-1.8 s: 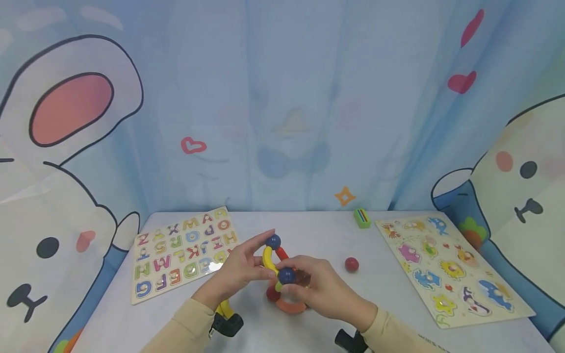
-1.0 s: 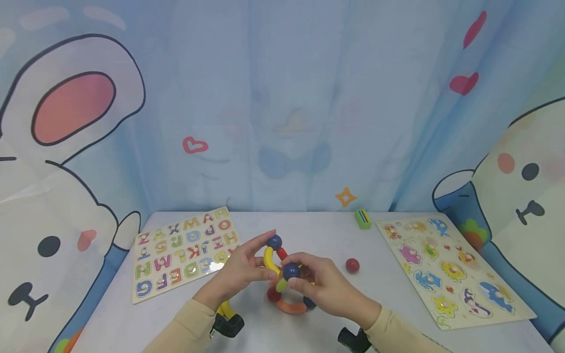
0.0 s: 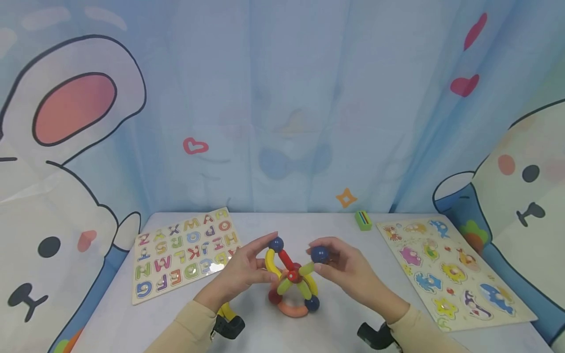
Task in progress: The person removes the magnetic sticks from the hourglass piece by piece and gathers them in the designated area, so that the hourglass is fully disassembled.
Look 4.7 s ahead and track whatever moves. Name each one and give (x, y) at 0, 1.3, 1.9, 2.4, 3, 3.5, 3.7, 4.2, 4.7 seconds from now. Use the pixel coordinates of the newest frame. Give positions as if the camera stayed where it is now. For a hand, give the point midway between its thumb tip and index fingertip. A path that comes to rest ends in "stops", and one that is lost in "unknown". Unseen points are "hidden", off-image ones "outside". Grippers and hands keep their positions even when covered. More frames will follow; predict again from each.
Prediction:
blue magnetic ball: (320, 255) (367, 268) stops
yellow curved magnetic stick: (270, 263) (270, 263) (270, 263) (270, 263) (270, 263) (269, 263) (268, 264) (267, 263) (250, 273)
left hand: (295, 251) (294, 251) (294, 251) (293, 251) (292, 251) (292, 252) (291, 249) (289, 254) (273, 262)
right hand: (327, 253) (377, 266) (382, 256) (318, 237) (294, 242) stops

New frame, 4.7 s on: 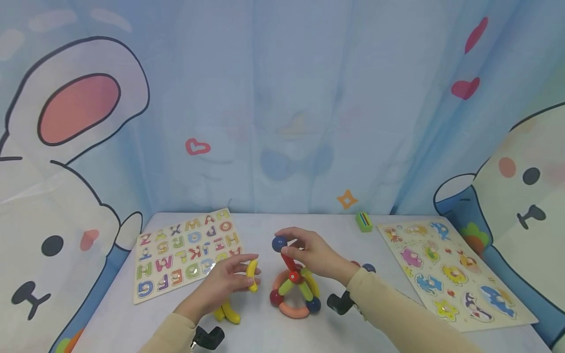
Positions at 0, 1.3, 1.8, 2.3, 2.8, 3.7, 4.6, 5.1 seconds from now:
yellow curved magnetic stick: (252, 274) (245, 289) (243, 291) hidden hidden (242, 288) stops
blue magnetic ball: (279, 244) (279, 244) (280, 244) (281, 244) (285, 242) (293, 230) (383, 273) (382, 272)
left hand: (274, 263) (270, 286) (267, 287) (284, 264) (309, 257) (312, 260) (311, 263) (316, 271)
right hand: (295, 242) (295, 242) (295, 241) (295, 242) (300, 239) (309, 227) (393, 269) (395, 270)

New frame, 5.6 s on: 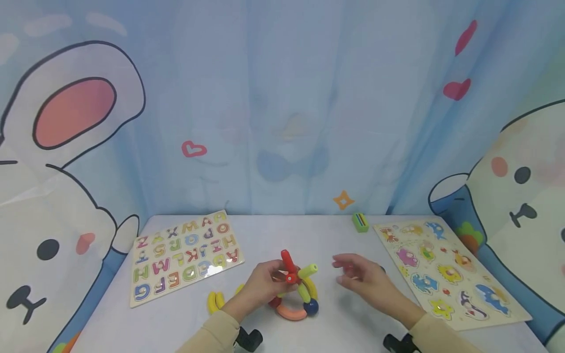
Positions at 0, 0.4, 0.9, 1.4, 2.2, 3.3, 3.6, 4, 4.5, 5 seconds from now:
light green magnetic stick: (307, 271) (307, 271) (308, 269) (335, 276) (344, 301) hidden hidden hidden (344, 304) (344, 304)
red magnetic stick: (291, 278) (291, 278) (291, 278) (291, 278) (291, 278) (291, 280) (291, 279) (298, 272) (354, 285) (351, 300)
right hand: (349, 264) (314, 269) (316, 269) (345, 269) (353, 298) (304, 279) (305, 279) (310, 272) (362, 281) (361, 298)

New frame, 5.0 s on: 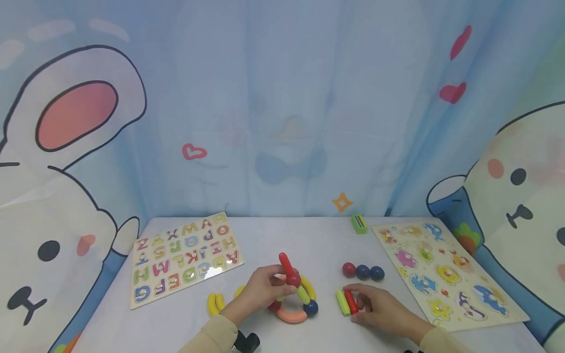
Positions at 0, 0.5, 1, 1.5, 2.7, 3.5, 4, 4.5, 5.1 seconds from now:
red magnetic stick: (286, 264) (286, 264) (286, 264) (286, 264) (287, 262) (345, 266) (362, 301) (359, 301) (356, 297)
right hand: (360, 299) (360, 299) (361, 300) (367, 297) (302, 264) (353, 263) (371, 300) (369, 300) (374, 301)

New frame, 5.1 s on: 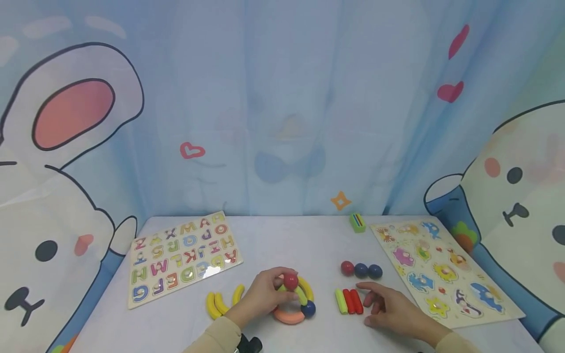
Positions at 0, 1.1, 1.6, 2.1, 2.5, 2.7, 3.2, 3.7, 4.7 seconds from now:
red magnetic ball: (290, 280) (291, 281) (291, 280) (291, 280) (291, 280) (291, 280) (294, 278) (337, 259) (389, 272)
right hand: (372, 299) (303, 279) (302, 279) (302, 278) (302, 278) (302, 278) (306, 274) (345, 256) (397, 269)

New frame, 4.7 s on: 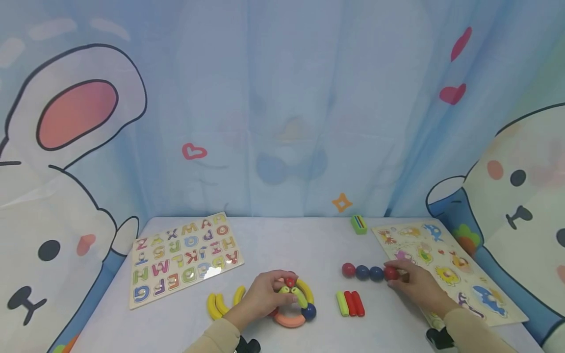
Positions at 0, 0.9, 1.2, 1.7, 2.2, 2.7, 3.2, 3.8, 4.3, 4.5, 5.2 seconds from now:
right hand: (399, 271) (398, 271) (398, 271) (401, 271) (404, 273) (399, 270) (401, 271) (407, 265) (319, 292) (314, 298) (317, 298)

